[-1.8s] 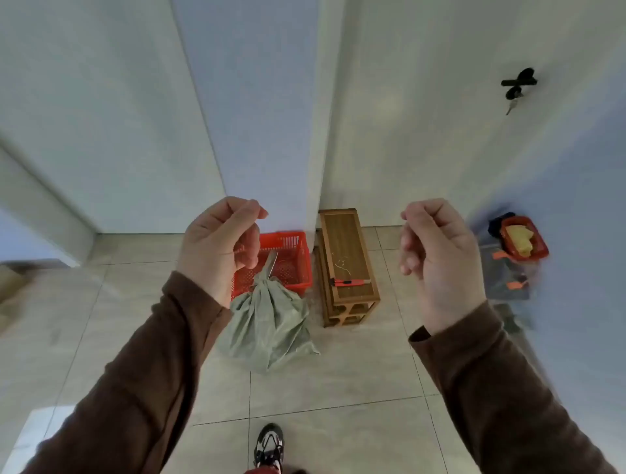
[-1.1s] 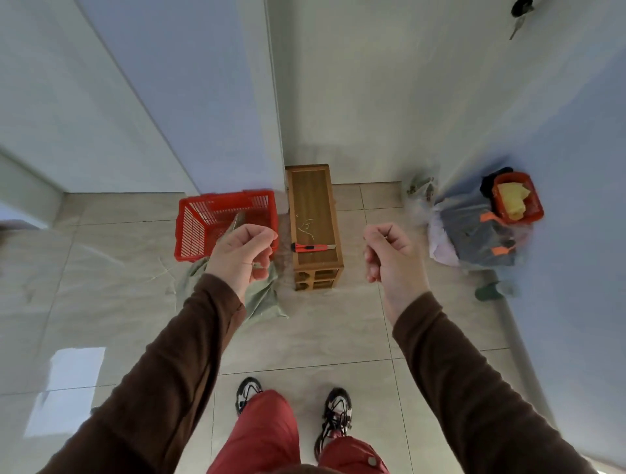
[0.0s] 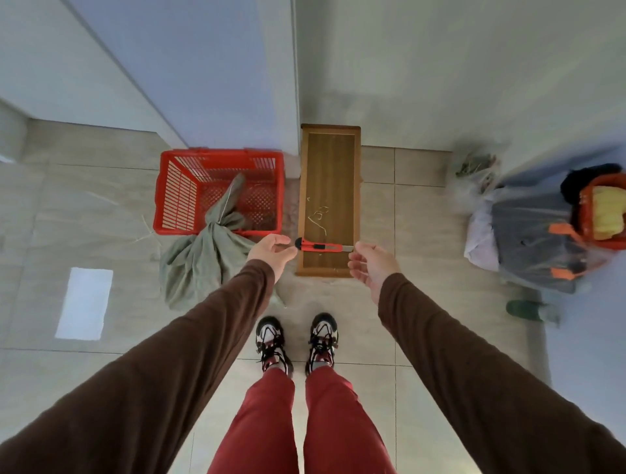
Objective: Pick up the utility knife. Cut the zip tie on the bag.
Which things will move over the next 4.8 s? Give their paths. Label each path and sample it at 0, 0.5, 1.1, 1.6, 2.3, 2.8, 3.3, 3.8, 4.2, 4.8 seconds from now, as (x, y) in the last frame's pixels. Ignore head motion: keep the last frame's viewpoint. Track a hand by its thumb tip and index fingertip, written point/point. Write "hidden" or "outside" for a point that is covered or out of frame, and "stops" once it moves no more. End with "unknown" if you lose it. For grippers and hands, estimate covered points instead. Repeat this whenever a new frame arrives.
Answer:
red utility knife: (323, 246) (324, 246) (334, 246) (326, 240) (251, 261) (231, 237) (230, 233) (212, 250) (197, 270) (201, 270)
green woven sack: (205, 256) (205, 256) (205, 256) (205, 256) (205, 256) (205, 256) (216, 267) (189, 250) (168, 257) (180, 278)
white zip tie: (218, 211) (218, 211) (218, 211) (218, 211) (218, 211) (218, 211) (218, 211) (210, 228) (192, 250) (193, 257)
left hand: (299, 249)/(293, 246) (309, 242)/(309, 232) (321, 240)/(332, 240) (313, 248)/(321, 236) (223, 269)/(228, 255) (173, 249)/(178, 244) (197, 240)/(202, 237) (172, 255)/(178, 243) (152, 281)/(156, 272) (168, 282)/(178, 278)
right hand: (359, 247)/(355, 249) (335, 252)/(334, 255) (327, 251)/(321, 251) (326, 238)/(319, 240) (238, 253)/(232, 255) (204, 239)/(207, 243) (206, 231)/(213, 234) (180, 249)/(187, 257) (162, 271)/(166, 278) (173, 273)/(177, 275)

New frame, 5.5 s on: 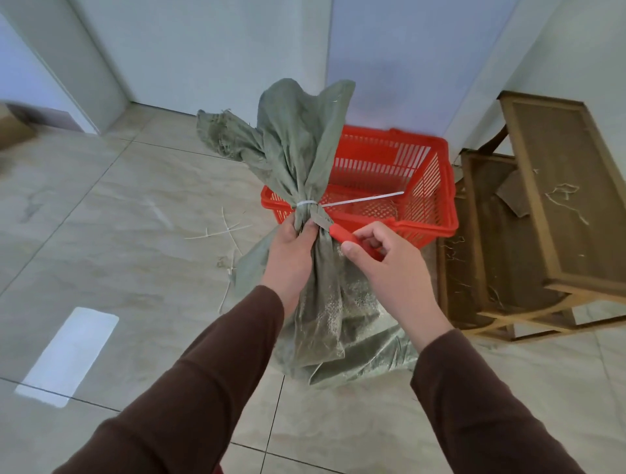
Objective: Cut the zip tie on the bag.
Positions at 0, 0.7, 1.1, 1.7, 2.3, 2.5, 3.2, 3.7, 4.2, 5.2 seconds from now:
red utility knife: (350, 239) (352, 235) (349, 235) (354, 233) (371, 271) (367, 256) (351, 244) (444, 206) (373, 242) (383, 242)
green woven sack: (323, 269) (326, 271) (320, 281) (326, 286) (330, 291) (331, 290) (320, 287) (311, 291) (318, 282) (328, 258)
white zip tie: (340, 203) (348, 213) (346, 193) (354, 199) (393, 223) (389, 221) (393, 242) (313, 235) (349, 219) (218, 257)
left hand: (315, 220)/(324, 214) (318, 235)/(313, 183) (318, 234)/(301, 202) (333, 245)/(309, 214) (331, 249)/(334, 242) (331, 245)/(331, 247) (304, 236)/(309, 239) (259, 244)/(265, 242) (314, 233)/(311, 225) (232, 214)/(194, 206)
right hand: (346, 242)/(353, 245) (348, 237)/(357, 240) (346, 237)/(356, 239) (348, 233)/(359, 233) (347, 251)/(355, 257) (350, 242)/(358, 254) (344, 247)/(353, 255) (414, 214)/(421, 225) (342, 236)/(360, 246) (356, 222)/(356, 209)

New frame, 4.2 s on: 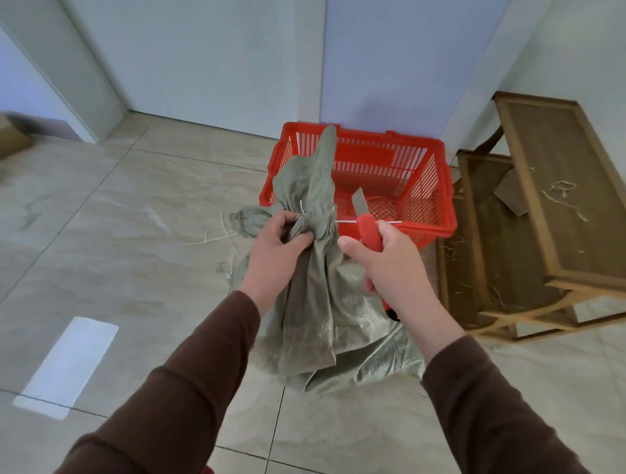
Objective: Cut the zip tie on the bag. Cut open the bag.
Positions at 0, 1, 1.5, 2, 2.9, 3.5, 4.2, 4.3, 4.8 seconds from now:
red utility knife: (372, 242) (382, 242) (378, 229) (476, 52) hidden hidden hidden hidden hidden
green woven sack: (318, 283) (327, 259) (312, 237) (340, 128) hidden hidden hidden hidden hidden
white zip tie: (347, 221) (219, 260) (159, 279) stops
left hand: (312, 234)/(310, 227) (230, 217)/(193, 210) (305, 195)/(306, 181) (329, 147)/(311, 148) unknown
right hand: (340, 237)/(359, 247) (354, 222)/(353, 209) (335, 213)/(352, 206) outside/(452, 24) unknown

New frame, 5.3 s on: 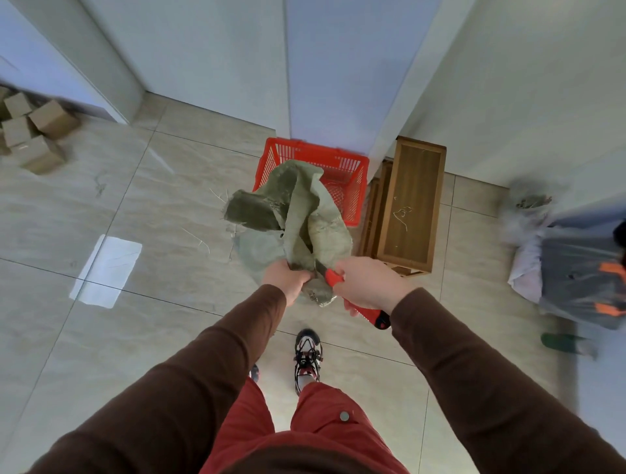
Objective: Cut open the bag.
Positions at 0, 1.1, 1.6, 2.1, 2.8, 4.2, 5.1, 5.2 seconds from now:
red utility knife: (344, 290) (325, 282) (325, 289) (327, 266) (340, 244) (334, 276) (337, 303) (335, 303)
green woven sack: (293, 230) (291, 232) (296, 233) (299, 213) (282, 229) (281, 244) stops
left hand: (314, 273)/(310, 272) (306, 288)/(301, 270) (312, 279)/(308, 278) (317, 246)/(309, 243) (309, 254)/(298, 260) (308, 275)/(305, 286) (313, 283)/(307, 290) (312, 284)/(305, 292)
right hand: (344, 282)/(344, 289) (323, 283)/(324, 282) (319, 285)/(318, 282) (324, 272)/(327, 260) (315, 238)/(327, 246) (337, 279)/(338, 278) (353, 303)/(347, 304) (350, 301)/(346, 303)

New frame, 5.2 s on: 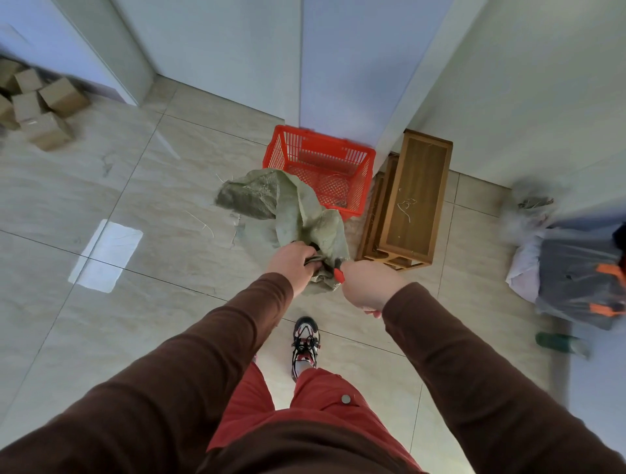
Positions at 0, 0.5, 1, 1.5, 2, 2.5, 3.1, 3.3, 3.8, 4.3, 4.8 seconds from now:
red utility knife: (340, 277) (341, 274) (339, 269) (333, 265) (338, 266) (358, 216) (338, 232) (356, 251) (369, 249) (364, 246) (346, 276)
green woven sack: (291, 223) (287, 227) (288, 229) (288, 231) (283, 233) (288, 238) (302, 245) (310, 256) (317, 250) (316, 260) (315, 258)
left hand: (319, 260)/(311, 267) (311, 263)/(317, 252) (315, 263)/(320, 241) (316, 269)/(319, 238) (316, 263)/(320, 255) (275, 267)/(281, 261) (317, 306)/(333, 300) (311, 279)/(310, 262) (305, 241)/(307, 254) (315, 242)/(310, 249) (307, 236)/(313, 242)
right hand: (355, 274)/(351, 278) (354, 268)/(351, 273) (357, 271)/(349, 275) (345, 267)/(341, 269) (338, 267)/(332, 270) (355, 222)/(352, 223) (323, 244)/(332, 239) (335, 241)/(343, 251) (352, 230)/(355, 243) (344, 238)/(350, 250) (340, 270)/(339, 277)

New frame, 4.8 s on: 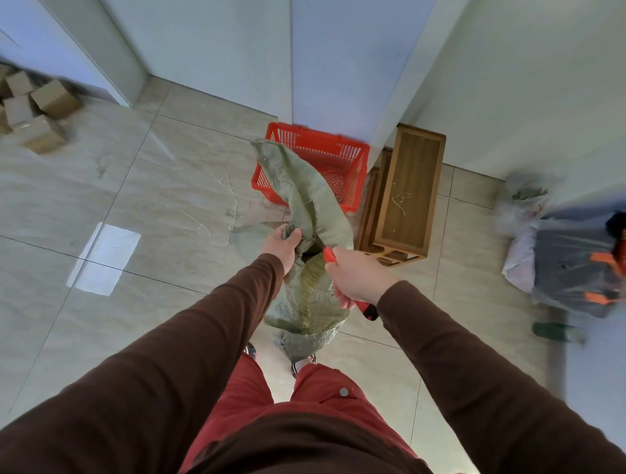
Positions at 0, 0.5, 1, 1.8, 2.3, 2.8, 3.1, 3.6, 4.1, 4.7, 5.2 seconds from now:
red utility knife: (338, 269) (322, 265) (319, 262) (334, 252) (345, 252) (326, 252) (323, 247) (324, 250) (328, 264) (350, 234) (368, 236)
left hand: (300, 230)/(305, 236) (299, 237)/(301, 239) (299, 238)/(292, 225) (319, 257)/(296, 236) (309, 244)/(309, 240) (308, 249)/(311, 242) (302, 241)/(283, 204) (306, 237)/(307, 239) (315, 251)/(316, 249) (300, 239)/(296, 241) (253, 249)/(238, 237)
right hand: (333, 263)/(332, 269) (333, 277)/(337, 299) (331, 272)/(333, 289) (347, 263)/(350, 279) (356, 271)/(354, 280) (339, 261)/(334, 264) (333, 251)/(325, 226) (320, 251)/(317, 243) (322, 251)/(326, 250) (331, 240)/(336, 244) (356, 224)/(356, 230)

